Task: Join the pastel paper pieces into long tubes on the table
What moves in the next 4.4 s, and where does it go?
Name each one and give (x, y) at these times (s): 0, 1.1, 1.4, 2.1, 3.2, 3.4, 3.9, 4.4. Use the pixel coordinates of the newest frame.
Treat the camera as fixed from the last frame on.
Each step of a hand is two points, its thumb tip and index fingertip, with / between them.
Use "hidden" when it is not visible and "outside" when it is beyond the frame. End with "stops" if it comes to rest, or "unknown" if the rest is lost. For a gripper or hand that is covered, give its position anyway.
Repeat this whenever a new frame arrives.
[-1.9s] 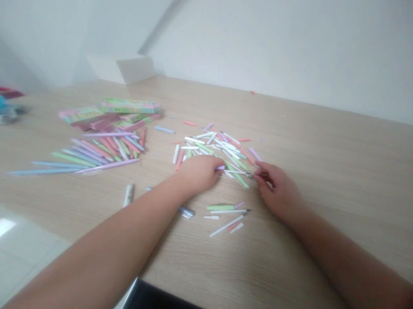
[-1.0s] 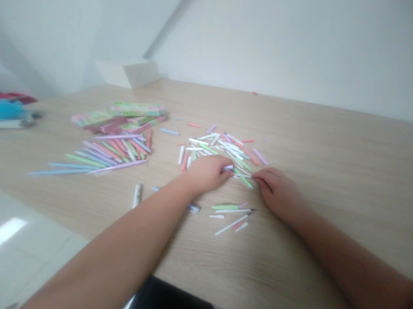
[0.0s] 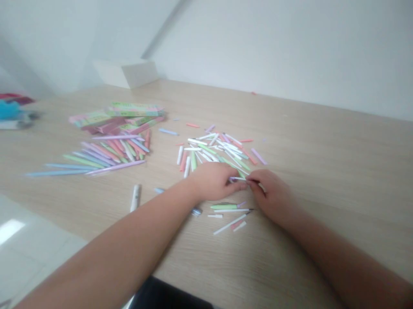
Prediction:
tapered purple pen half: hidden (265, 174) (270, 174) (266, 175) (257, 177) (257, 176) (251, 180) (249, 183)
left hand: (244, 183)/(233, 182) (236, 174)/(229, 181) (237, 174)/(229, 181) (236, 174)/(229, 180) (234, 180)/(235, 179) (236, 178)/(236, 179) (239, 182)/(240, 181) (240, 183)/(243, 182)
right hand: (250, 182)/(245, 181) (264, 175)/(268, 174) (270, 174)/(274, 174) (266, 175)/(270, 175) (256, 180)/(259, 177) (256, 179)/(260, 176) (256, 181)/(257, 189) (255, 180)/(254, 184)

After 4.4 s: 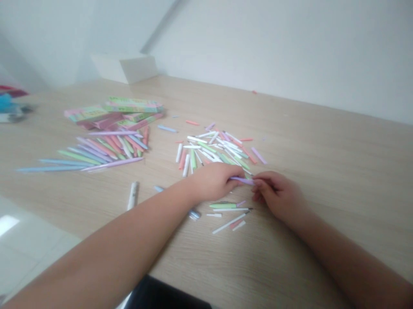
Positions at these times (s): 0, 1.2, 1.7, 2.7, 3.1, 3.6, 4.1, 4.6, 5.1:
purple pen barrel: (236, 179) (234, 178) (236, 178) (234, 172) (235, 174) (229, 165) (234, 174) (235, 176) (238, 178)
tapered purple pen half: (249, 182) (253, 182) (255, 182) (256, 178) (257, 180) (263, 178) (259, 185) (260, 183) (256, 185)
white pen refill: hidden hidden hidden hidden hidden (248, 173) (248, 180) (248, 177) (248, 181)
left hand: (241, 182)/(243, 181) (242, 181)/(242, 180) (243, 183)/(244, 181) (238, 175)/(243, 172) (240, 178)/(246, 176) (241, 170)/(228, 173) (239, 179)/(237, 180) (242, 180)/(238, 179) (245, 185)/(244, 183)
right hand: (256, 180)/(254, 184) (254, 186)/(251, 182) (253, 185)/(251, 186) (258, 182)/(255, 178) (256, 185)/(251, 179) (261, 182)/(257, 178) (255, 188)/(246, 182) (254, 185)/(250, 186) (253, 189)/(249, 190)

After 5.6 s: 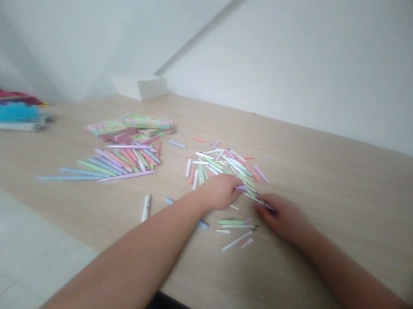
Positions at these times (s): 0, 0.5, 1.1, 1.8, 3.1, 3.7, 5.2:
tapered purple pen half: (269, 207) (275, 204) (281, 199) hidden (264, 202) (264, 202) (297, 276)
white pen refill: (254, 198) (250, 193) (245, 192) stops
left hand: (242, 191)/(240, 193) (237, 185)/(231, 190) (234, 184)/(230, 189) (232, 185)/(230, 189) (233, 190)/(230, 190) (232, 189)/(230, 190) (304, 287)/(288, 259)
right hand: (258, 207)/(254, 200) (266, 207)/(262, 197) (275, 199)/(271, 197) (263, 180)/(260, 175) (235, 157)/(236, 153) (237, 155)/(238, 150) (263, 179)/(262, 181)

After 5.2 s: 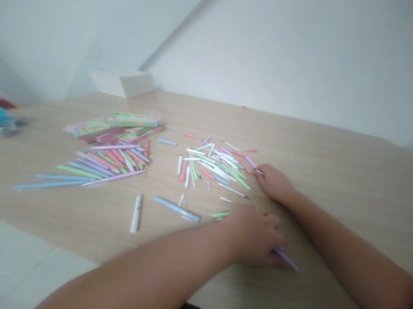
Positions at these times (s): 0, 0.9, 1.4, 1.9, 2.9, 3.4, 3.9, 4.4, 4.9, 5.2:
purple pen barrel: hidden (229, 175) (235, 180) (237, 180) (234, 177) (233, 177) (233, 179) (234, 180) (236, 173) (236, 175)
white pen refill: (259, 172) (266, 172) (259, 180) (250, 181) (246, 179) (245, 179) (245, 180) (244, 182) (249, 172) (259, 173)
green pen half: (221, 215) (215, 202) (219, 201) stops
left hand: (296, 268)/(281, 244) (232, 178)/(229, 177) (237, 182)/(236, 183) (240, 182)/(242, 183) (235, 180)/(235, 182) (235, 180)/(234, 182) (236, 180)/(234, 182) (234, 181)/(235, 182) (241, 180)/(237, 176) (239, 178)/(239, 181)
right hand: (255, 171)/(254, 172) (254, 172)/(253, 174) (249, 177)/(247, 181) (249, 181)/(246, 184) (248, 182)/(249, 186) (247, 183)/(248, 186) (246, 184)/(247, 186) (246, 187)/(240, 187) (253, 176)/(249, 175) (262, 171)/(259, 170)

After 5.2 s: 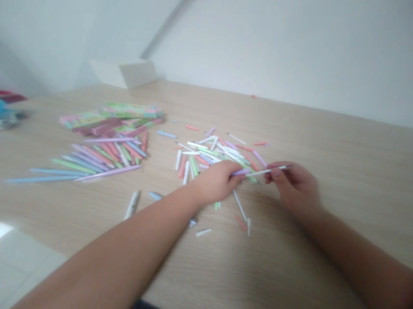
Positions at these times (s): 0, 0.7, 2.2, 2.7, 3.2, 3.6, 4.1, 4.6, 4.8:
purple pen barrel: (240, 173) (243, 176) (252, 172) (251, 167) (239, 151) (233, 146) (217, 130) (219, 132) (232, 148)
white pen refill: (268, 171) (276, 170) (268, 163) (266, 159) (250, 139) (244, 133) (223, 110) (225, 117) (245, 141)
left hand: (244, 177)/(244, 179) (246, 180)/(247, 181) (246, 178)/(252, 178) (245, 175)/(250, 175) (235, 159)/(240, 157) (230, 153)/(233, 152) (217, 138)/(218, 134) (218, 140)/(220, 138) (227, 152)/(233, 152)
right hand: (272, 169)/(269, 167) (280, 169)/(273, 167) (291, 186)/(296, 158) (282, 188)/(285, 167) (248, 166)/(243, 153) (241, 178)/(236, 175) (242, 149)/(238, 146) unknown

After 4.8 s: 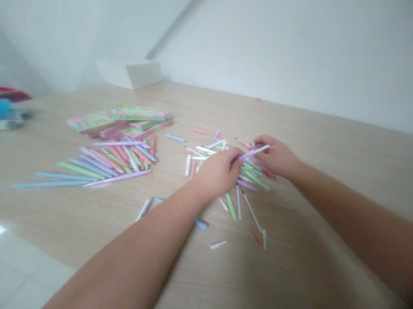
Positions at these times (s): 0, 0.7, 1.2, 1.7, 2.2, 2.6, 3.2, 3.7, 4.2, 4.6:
purple pen barrel: (247, 155) (251, 181) (251, 181) (251, 172) (251, 172) (251, 175) (249, 171) (250, 171) (250, 184) (251, 168)
white pen refill: (261, 149) (268, 186) (268, 186) (268, 170) (268, 170) (270, 176) (266, 170) (267, 170) (265, 188) (267, 167)
tapered purple pen half: (254, 144) (299, 194) (298, 194) hidden hidden hidden hidden hidden hidden hidden
left hand: (241, 160)/(246, 159) (245, 181)/(249, 183) (244, 181)/(247, 183) (244, 174)/(245, 178) (245, 174)/(246, 177) (245, 177)/(244, 181) (243, 174)/(244, 177) (243, 175)/(243, 178) (249, 181)/(246, 183) (242, 173)/(243, 171)
right hand: (251, 150)/(250, 149) (305, 196)/(302, 191) (303, 198)/(300, 193) (302, 194)/(297, 192) (278, 179)/(277, 183) (295, 186)/(293, 188) (276, 190)/(271, 184) (279, 188)/(277, 192) (276, 191)/(272, 192) (284, 186)/(280, 187)

